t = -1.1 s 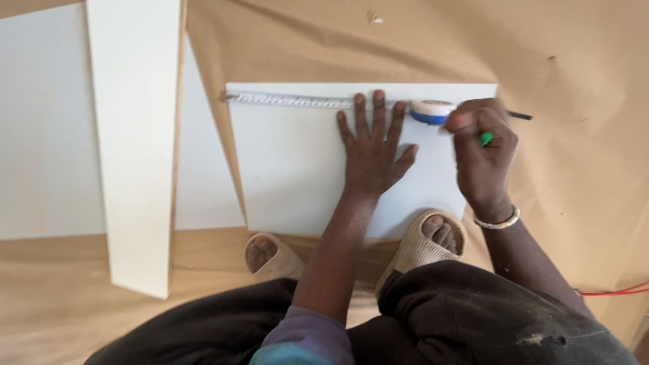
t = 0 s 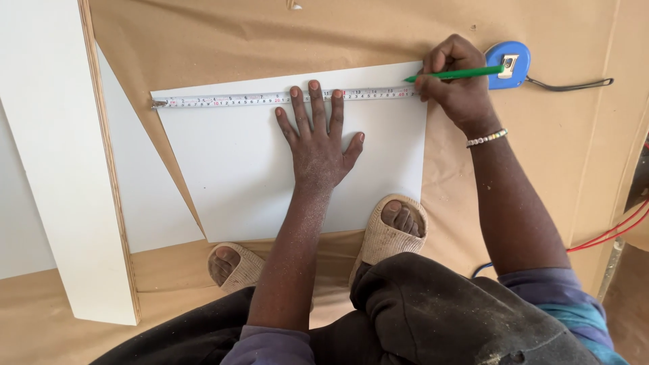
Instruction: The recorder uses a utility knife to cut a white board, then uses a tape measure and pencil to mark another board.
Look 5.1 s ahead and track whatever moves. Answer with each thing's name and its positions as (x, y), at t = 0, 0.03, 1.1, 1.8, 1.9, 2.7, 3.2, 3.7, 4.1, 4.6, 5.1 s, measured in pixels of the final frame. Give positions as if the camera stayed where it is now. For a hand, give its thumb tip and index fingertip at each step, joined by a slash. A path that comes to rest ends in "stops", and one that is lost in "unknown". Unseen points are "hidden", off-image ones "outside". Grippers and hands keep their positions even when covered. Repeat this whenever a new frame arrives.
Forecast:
blue tape measure: (507, 65) (507, 66) (495, 87) (489, 93) (489, 91) (477, 88) (471, 90) (471, 97) (474, 101) (473, 102) (466, 94)
green pencil: (456, 74) (457, 75) (453, 102) (448, 101) (445, 99) (425, 102) (427, 98) (422, 102) (423, 105) (422, 104) (415, 96)
left hand: (361, 132)/(335, 91) (362, 132)/(336, 91) (134, 102)/(132, 106) (147, 108)/(145, 111) (152, 110)/(150, 112) (155, 112)/(157, 118) (147, 111)/(150, 116) (145, 106)/(146, 113) (145, 104)/(146, 112) (144, 104)/(148, 112) (140, 113)/(145, 120)
right hand: (423, 76)/(436, 68) (424, 76)/(433, 69) (415, 92)/(425, 97) (408, 96)/(418, 98) (405, 105)/(415, 103) (390, 105)/(402, 108) (388, 105)/(399, 105) (386, 107)/(394, 108) (386, 108)/(395, 110) (387, 109)/(394, 108) (381, 105)/(389, 103)

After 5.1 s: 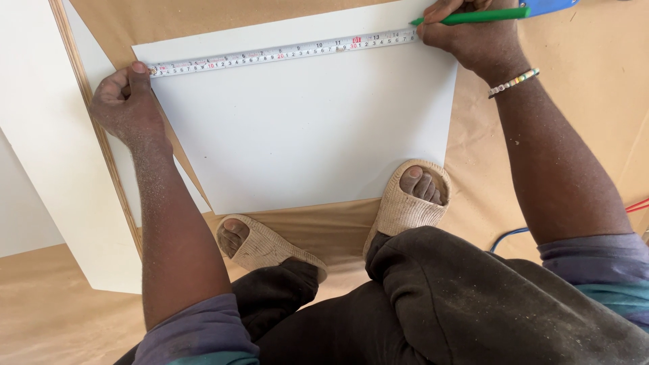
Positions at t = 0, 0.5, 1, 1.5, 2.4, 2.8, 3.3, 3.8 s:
blue tape measure: (548, 6) outside outside outside outside outside outside outside
green pencil: (471, 16) (471, 12) (474, 8) (471, 2) outside outside (476, 18) (484, 17)
left hand: (138, 63)/(144, 71) (149, 74)/(154, 80) (153, 76)/(158, 83) (154, 75)/(159, 81) (160, 71)/(165, 78) (154, 68)/(160, 75) (155, 62)/(160, 69) (157, 54)/(163, 62)
right hand: (423, 33)/(433, 29) (423, 29)/(434, 27) (425, 28)/(435, 24) (423, 22)/(434, 19) outside outside/(449, 1) (429, 25)/(441, 26) (435, 23)/(446, 24)

